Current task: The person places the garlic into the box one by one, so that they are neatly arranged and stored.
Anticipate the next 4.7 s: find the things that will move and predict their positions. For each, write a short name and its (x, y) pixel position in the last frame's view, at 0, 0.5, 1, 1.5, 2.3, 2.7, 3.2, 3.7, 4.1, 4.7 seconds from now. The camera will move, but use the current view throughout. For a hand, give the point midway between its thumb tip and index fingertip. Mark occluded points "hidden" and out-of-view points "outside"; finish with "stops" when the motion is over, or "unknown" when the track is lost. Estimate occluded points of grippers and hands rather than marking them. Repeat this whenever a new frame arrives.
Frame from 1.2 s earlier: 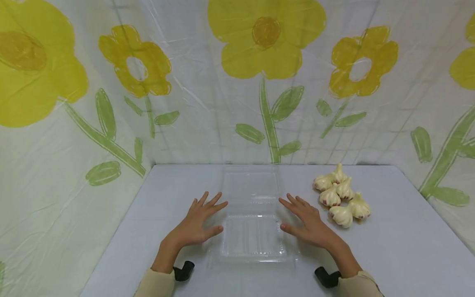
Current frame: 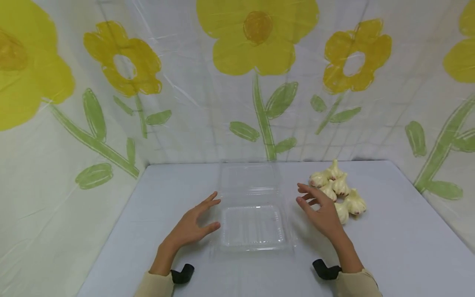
white garlic bulb: (355, 204) (355, 204) (355, 204) (353, 203) (354, 201) (356, 195) (354, 189) (330, 189) (309, 193) (286, 199)
right hand: (295, 192) (344, 184) (358, 193) (352, 199) (351, 197) (356, 192) (353, 185) (329, 185) (310, 190) (285, 198)

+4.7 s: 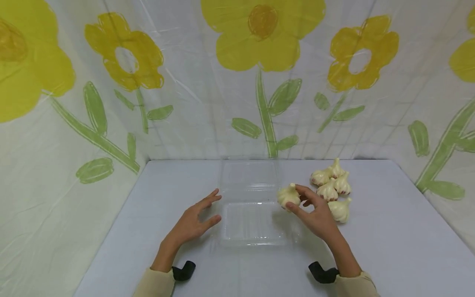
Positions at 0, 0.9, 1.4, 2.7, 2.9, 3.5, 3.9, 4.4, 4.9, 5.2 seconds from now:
white garlic bulb: (289, 197) (252, 200) (241, 201) (233, 209) stops
right hand: (287, 196) (247, 198) (235, 199) (226, 208) (228, 207) (230, 206) (230, 205) (231, 205) (235, 203) (247, 204)

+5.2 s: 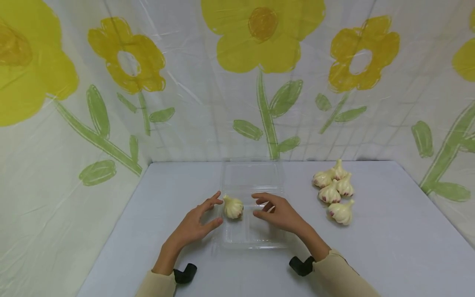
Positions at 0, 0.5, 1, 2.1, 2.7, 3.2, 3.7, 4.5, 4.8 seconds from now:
right hand: (249, 205) (263, 203) (267, 203) (328, 186) (341, 194) (340, 204) (337, 207) (336, 212) (339, 212)

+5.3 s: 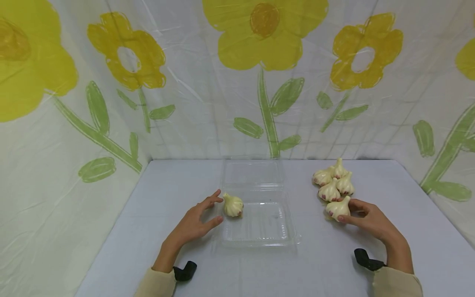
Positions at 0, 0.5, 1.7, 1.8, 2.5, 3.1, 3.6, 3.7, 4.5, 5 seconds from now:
white garlic bulb: (338, 210) (338, 209) (335, 204) (334, 203) (326, 198) (309, 193) (291, 196) (288, 197) (257, 210) (242, 223)
right hand: (337, 212) (338, 210) (336, 205) (334, 205) (326, 200) (309, 194) (290, 196) (287, 197) (256, 211) (239, 224)

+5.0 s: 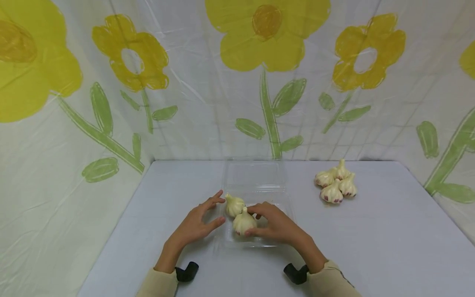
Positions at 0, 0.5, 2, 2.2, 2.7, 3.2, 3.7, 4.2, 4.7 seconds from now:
white garlic bulb: (244, 224) (238, 228) stops
right hand: (241, 224) (234, 228) (251, 218) (262, 211) (285, 197) (317, 189) (332, 189) (334, 194) (332, 195)

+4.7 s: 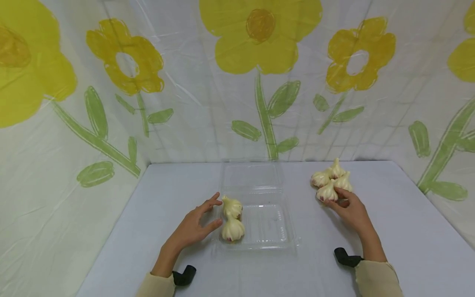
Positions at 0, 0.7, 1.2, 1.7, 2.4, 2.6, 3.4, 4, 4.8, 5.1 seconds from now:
white garlic bulb: (327, 193) (326, 194) (325, 193) (321, 189) (310, 189) (306, 191) (286, 194) (273, 201) (262, 209) (260, 210)
right hand: (328, 195) (326, 195) (326, 194) (323, 191) (310, 190) (306, 191) (287, 194) (275, 203) (263, 210) (261, 211)

